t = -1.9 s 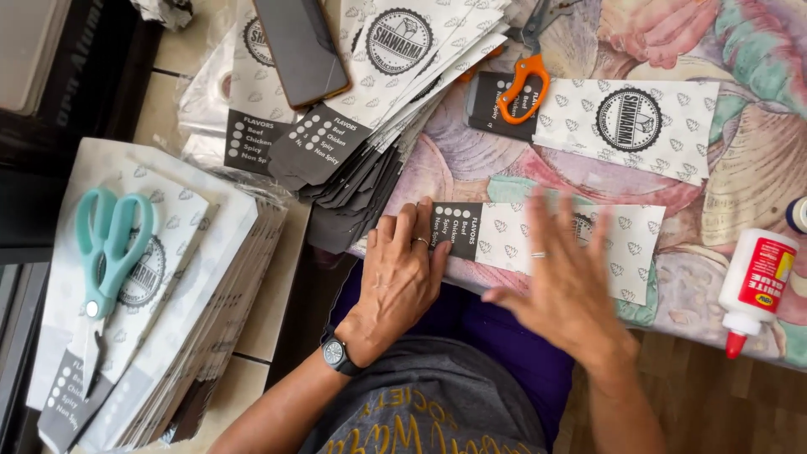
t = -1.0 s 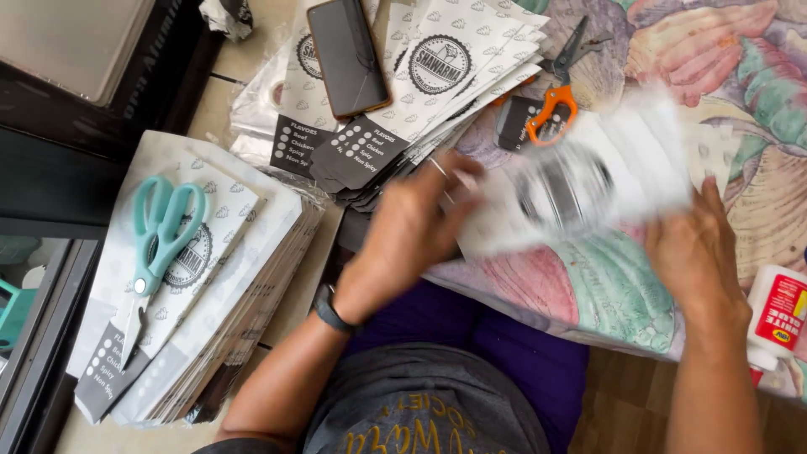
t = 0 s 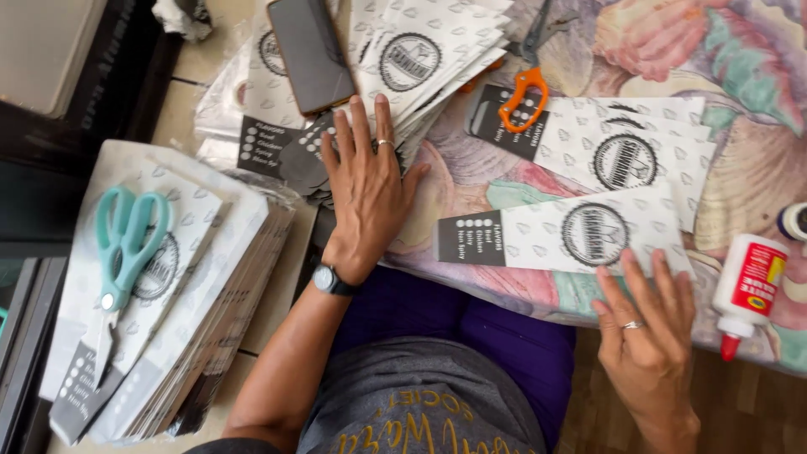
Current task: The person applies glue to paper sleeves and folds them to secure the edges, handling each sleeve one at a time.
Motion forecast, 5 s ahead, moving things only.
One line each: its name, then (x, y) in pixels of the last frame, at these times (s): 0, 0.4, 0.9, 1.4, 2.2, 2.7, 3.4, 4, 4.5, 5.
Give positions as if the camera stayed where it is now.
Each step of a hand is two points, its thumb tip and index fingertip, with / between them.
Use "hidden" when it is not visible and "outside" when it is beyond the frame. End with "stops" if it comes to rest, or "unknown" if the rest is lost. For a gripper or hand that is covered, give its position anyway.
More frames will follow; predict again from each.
white glue bottle: (749, 286) (744, 285) (750, 302) (779, 303) (525, 260) (765, 282) (758, 275) stops
printed paper sleeve: (565, 235) (560, 233) (575, 232) (573, 229) (568, 219) (559, 229) (567, 229) (544, 262) (545, 265) (504, 142)
left hand: (426, 160)/(379, 97) (518, 268)/(512, 241) (499, 224)/(500, 238) (512, 220)/(497, 228) (507, 205)/(499, 209) (498, 250)/(527, 232) (488, 284)/(460, 211) (506, 304)/(528, 251) (493, 301)/(468, 204) (420, 163)/(411, 139)
right hand: (598, 298)/(601, 272) (743, 298)/outside (737, 310)/(804, 291) (769, 301)/outside (517, 275)/(542, 255) (782, 276)/(794, 284) (615, 297)/(682, 248) (495, 327)/(530, 241) (588, 285)/(645, 236) (621, 208)/(620, 174)

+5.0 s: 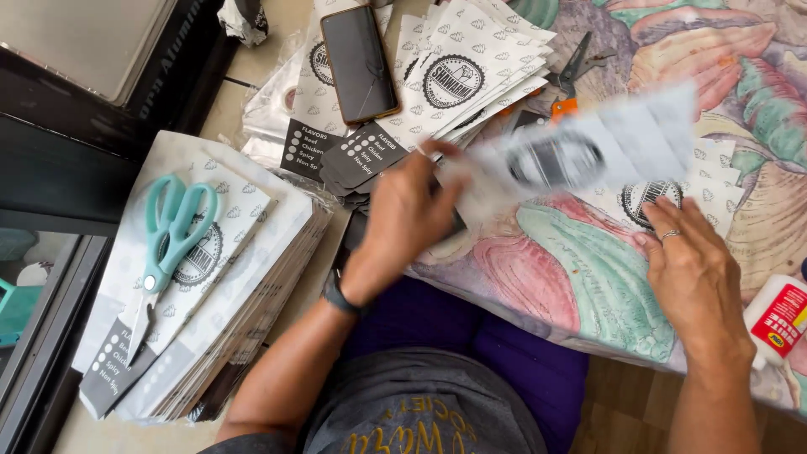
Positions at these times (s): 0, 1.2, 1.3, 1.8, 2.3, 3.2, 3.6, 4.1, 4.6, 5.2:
white glue bottle: (777, 320) (766, 321) (761, 325) (765, 358) (770, 365) (685, 308) (759, 336) (771, 336) stops
printed paper sleeve: (542, 166) (435, 97) stops
printed paper sleeve: (628, 199) (579, 267) (584, 266) (596, 264) (594, 261) (593, 257) (583, 261) (590, 264) (590, 265) (553, 289)
left hand: (459, 179)/(453, 155) (527, 278)/(543, 263) (528, 272)/(549, 262) (545, 241)/(531, 243) (541, 235)/(526, 237) (546, 239)/(534, 239) (536, 283)/(562, 261) (519, 313)/(547, 260) (565, 332)/(577, 255) (537, 302)/(514, 297)
right hand: (646, 240)/(648, 206) (764, 340)/outside (762, 343)/(800, 321) (758, 364)/outside (758, 367)/outside (678, 322)/(718, 309) (787, 341)/outside (592, 342)/(648, 293) (574, 318)/(622, 256) (684, 259)/(713, 234)

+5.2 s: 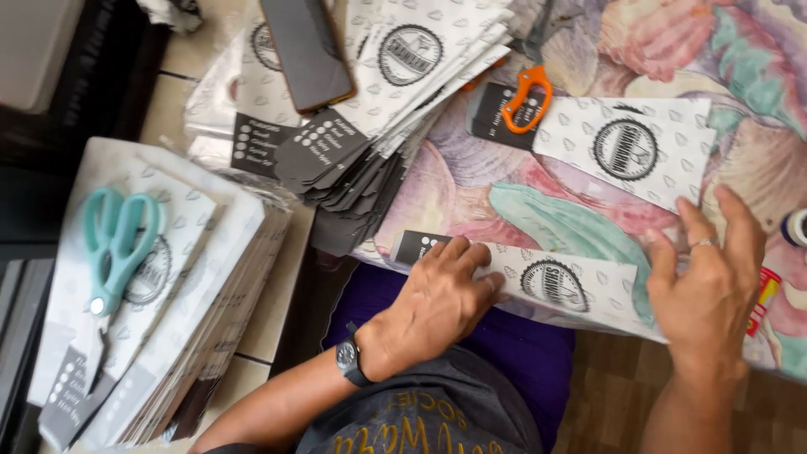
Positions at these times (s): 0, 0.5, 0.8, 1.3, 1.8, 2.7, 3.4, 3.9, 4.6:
white glue bottle: (762, 300) (762, 300) (762, 300) (736, 291) (802, 328) (730, 307) (543, 271) (747, 285) (763, 283)
printed paper sleeve: (523, 275) (407, 95) (389, 85) stops
printed paper sleeve: (598, 140) (595, 141) (602, 164) (552, 235) (566, 240) (571, 236) (575, 225) (562, 238) (566, 240)
left hand: (509, 289)/(485, 285) (376, 112)/(356, 108) (420, 157)/(378, 108) (491, 219)/(517, 195) (514, 249)/(526, 245) (537, 219)/(511, 225) (536, 211)/(525, 211) (520, 287)/(543, 263) (497, 307)/(471, 213)
right hand: (658, 231)/(686, 203) (631, 189)/(618, 164) (647, 210)/(624, 196) (723, 298)/(735, 289) (792, 329)/outside (731, 309)/(776, 319) (548, 285)/(579, 269) (766, 286)/outside (634, 301)/(694, 261)

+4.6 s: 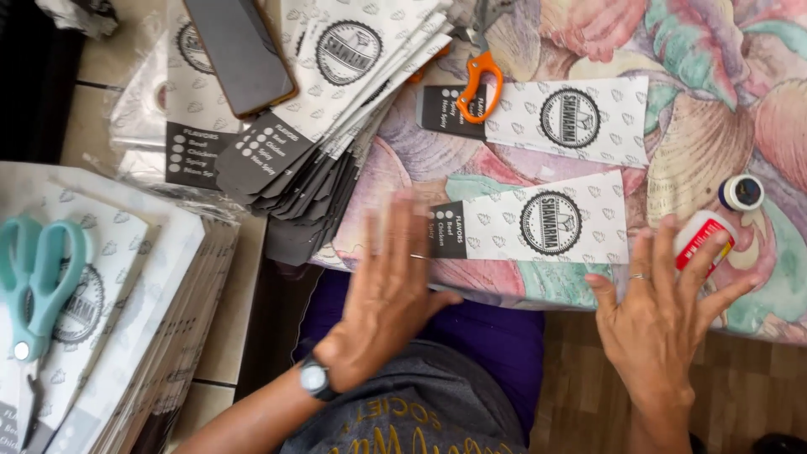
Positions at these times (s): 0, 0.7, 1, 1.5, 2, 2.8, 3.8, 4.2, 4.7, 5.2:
white glue bottle: (701, 245) (701, 245) (701, 245) (701, 245) (729, 263) (713, 301) (474, 246) (516, 254) (704, 260) (696, 261)
printed paper sleeve: (522, 224) (372, 90) (351, 84) (346, 74) stops
printed paper sleeve: (538, 115) (543, 119) (547, 167) (513, 225) (516, 229) (526, 229) (534, 222) (533, 213) (518, 226) (519, 229)
left hand: (463, 298)/(427, 206) (299, 105)/(299, 99) (357, 135)/(315, 126) (390, 155)/(320, 88) (467, 246)/(481, 238) (473, 204)/(461, 207) (481, 204)/(471, 205) (476, 202)/(474, 205) (483, 230)/(483, 217) (472, 250)/(486, 237)
right hand: (590, 278)/(643, 233) (603, 166)/(561, 139) (588, 208)/(561, 193) (626, 261)/(628, 243) (703, 283)/(736, 276) (706, 302)/(757, 310) (460, 258)/(493, 242) (510, 264)/(540, 252) (723, 254)/(725, 262) (508, 285)/(520, 253)

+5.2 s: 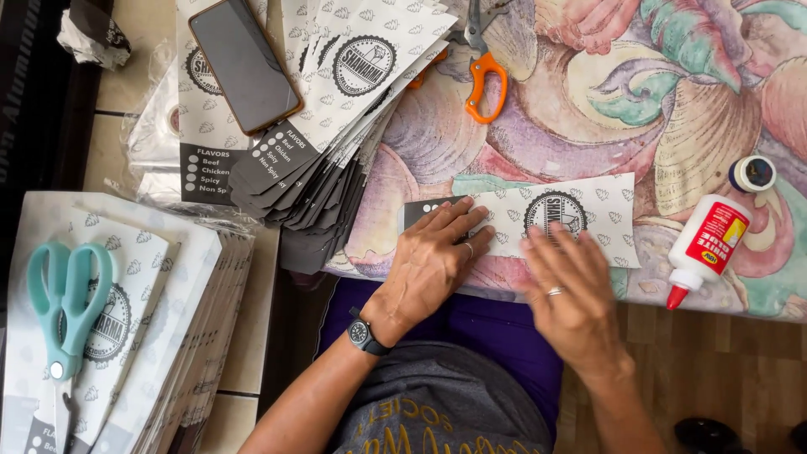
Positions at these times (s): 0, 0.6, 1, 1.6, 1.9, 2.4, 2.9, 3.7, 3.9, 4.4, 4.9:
printed paper sleeve: (523, 222) (533, 221) (535, 220) (533, 221) (534, 225) (534, 222) (530, 221) (470, 120) (327, 97) (339, 98) (336, 87)
stack of folded paper sleeves: (343, 116) (343, 116) (343, 116) (343, 116) (343, 116) (343, 116) (343, 116) (343, 116) (343, 116) (338, 114) (337, 99)
left hand: (478, 246)/(491, 232) (444, 243)/(454, 236) (446, 249)/(460, 240) (465, 266)/(478, 242) (469, 269)/(482, 247) (505, 268)/(506, 239) (477, 257)/(416, 185) (370, 173)/(359, 149) (286, 163)/(266, 143) (295, 164)/(279, 143) (298, 158)/(285, 142)
right hand: (516, 278)/(525, 245) (569, 264)/(569, 251) (585, 252)/(582, 255) (584, 299)/(635, 243) (510, 264)/(520, 210) (554, 239)/(607, 180) (542, 261)/(615, 178) unknown

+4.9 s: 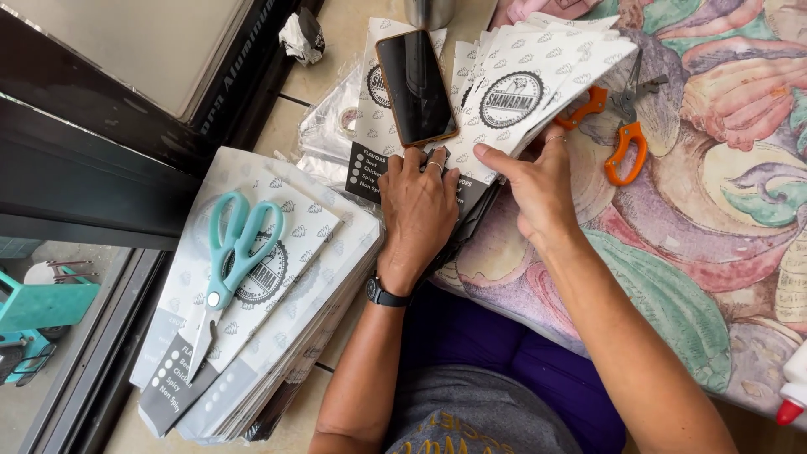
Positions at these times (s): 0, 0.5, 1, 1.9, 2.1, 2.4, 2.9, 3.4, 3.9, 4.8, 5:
printed paper sleeve: (497, 119) (562, 143) (597, 185) (657, 194) (649, 201) (634, 201) (631, 193) (609, 132) (511, 142) (504, 136) (476, 135)
stack of folded paper sleeves: (498, 129) (563, 158) (648, 219) (653, 212) (646, 211) (633, 207) (625, 206) (608, 132) (511, 155) (502, 149) (482, 142)
smartphone in orange case: (416, 88) (416, 88) (416, 88) (416, 88) (416, 88) (416, 88) (416, 88) (416, 88) (412, 75) (410, 71) (405, 77)
left hand: (456, 170)/(441, 154) (451, 161)/(435, 156) (562, 197)/(544, 181) (639, 236)/(601, 169) (611, 240)/(583, 185) (602, 241)/(573, 223) (614, 235)/(572, 201) (557, 198)/(531, 120) (456, 124)/(417, 91) (437, 98)/(379, 61) (426, 109)/(376, 66)
right hand: (461, 148)/(512, 123) (555, 188)/(602, 136) (632, 263)/(736, 179) (665, 245)/(729, 227) (697, 244)/(718, 229) (648, 234)/(656, 220) (630, 236)/(651, 209) (578, 193)/(622, 149) (507, 171)/(546, 145) (500, 174)/(534, 145) (471, 170)/(516, 144)

